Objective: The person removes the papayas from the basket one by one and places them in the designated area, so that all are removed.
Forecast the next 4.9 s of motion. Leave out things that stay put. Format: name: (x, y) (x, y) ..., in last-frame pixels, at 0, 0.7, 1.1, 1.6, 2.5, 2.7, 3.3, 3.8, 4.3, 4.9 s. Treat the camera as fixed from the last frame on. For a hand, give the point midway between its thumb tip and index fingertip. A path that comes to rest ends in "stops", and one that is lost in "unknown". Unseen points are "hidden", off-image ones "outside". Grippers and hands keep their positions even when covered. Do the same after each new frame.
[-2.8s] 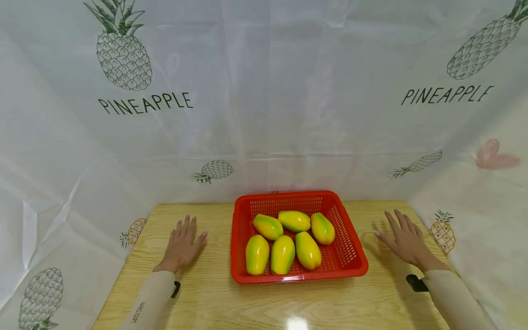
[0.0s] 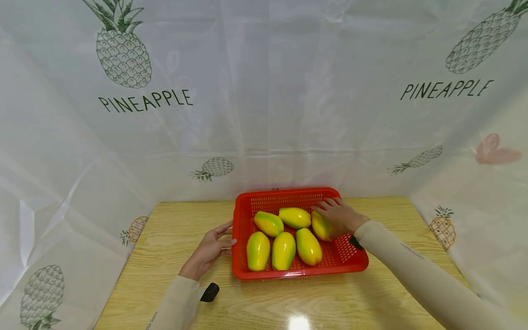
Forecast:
yellow-green papaya: (323, 225) (322, 226) (323, 223) (329, 213) (366, 210) (366, 215) (360, 219) stops
right hand: (323, 226) (322, 233) (323, 229) (330, 218) (368, 214) (369, 218) (363, 224) stops

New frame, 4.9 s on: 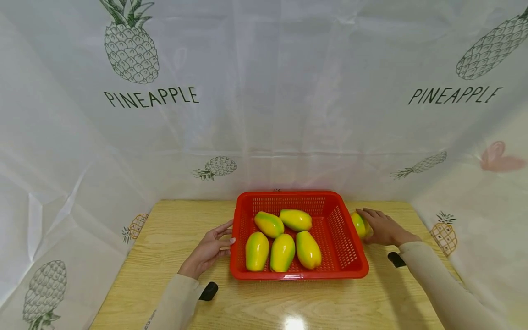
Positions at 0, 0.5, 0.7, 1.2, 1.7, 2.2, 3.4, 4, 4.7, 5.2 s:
yellow-green papaya: (309, 250) (309, 250) (309, 250) (309, 250) (309, 250) (308, 251) (309, 252) (322, 229) (358, 214) (379, 213)
right hand: (364, 230) (367, 224) (364, 215) (330, 222) (314, 247) (311, 255) (309, 256) (323, 233) (361, 220) (383, 218)

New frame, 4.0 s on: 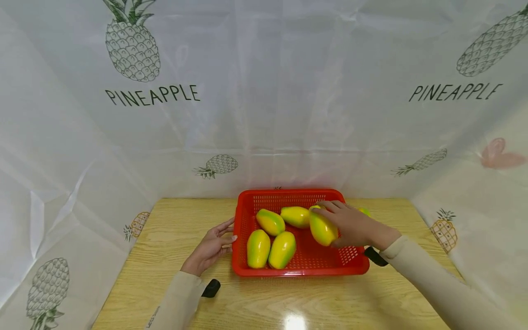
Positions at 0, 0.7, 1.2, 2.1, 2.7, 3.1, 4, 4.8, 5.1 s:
yellow-green papaya: (323, 226) (358, 211) (380, 210) (388, 227) (383, 229) stops
right hand: (324, 230) (362, 217) (384, 215) (393, 232) (390, 234) (390, 235) (390, 233) (363, 215) (344, 214)

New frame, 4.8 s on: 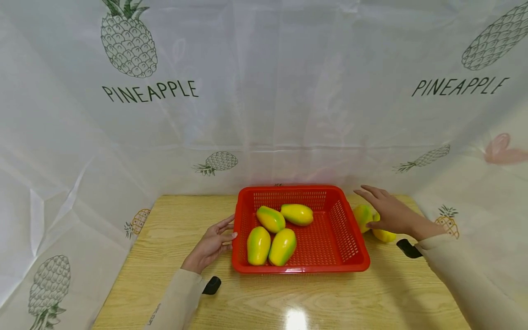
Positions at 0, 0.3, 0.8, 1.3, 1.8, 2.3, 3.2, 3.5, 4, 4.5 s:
yellow-green papaya: (297, 214) (297, 214) (297, 214) (297, 214) (297, 214) (298, 217) (306, 224) (309, 220) (328, 206) (356, 201)
right hand: (364, 212) (344, 211) (319, 218) (305, 219) (299, 222) (298, 222) (305, 228) (308, 225) (327, 211) (355, 206)

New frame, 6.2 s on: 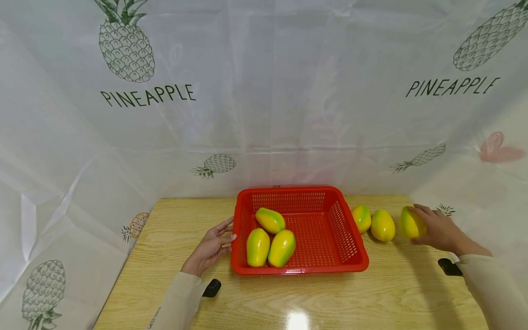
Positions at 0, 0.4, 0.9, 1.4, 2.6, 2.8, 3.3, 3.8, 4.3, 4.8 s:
right hand: (415, 228) (414, 233) (410, 236) (409, 235) (334, 218) (317, 224) (296, 238) (289, 247) (285, 253) (284, 253)

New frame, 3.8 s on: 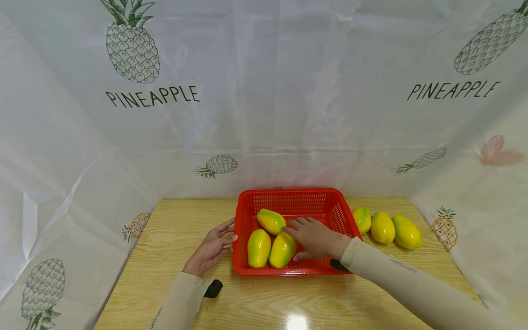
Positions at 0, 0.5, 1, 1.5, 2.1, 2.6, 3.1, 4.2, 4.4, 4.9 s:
yellow-green papaya: (282, 250) (282, 250) (285, 250) (286, 249) (289, 248) (295, 236) (308, 226) (359, 215) (369, 217) (384, 231)
right hand: (291, 248) (286, 255) (285, 254) (287, 256) (290, 255) (297, 243) (311, 233) (364, 223) (374, 225) (390, 238)

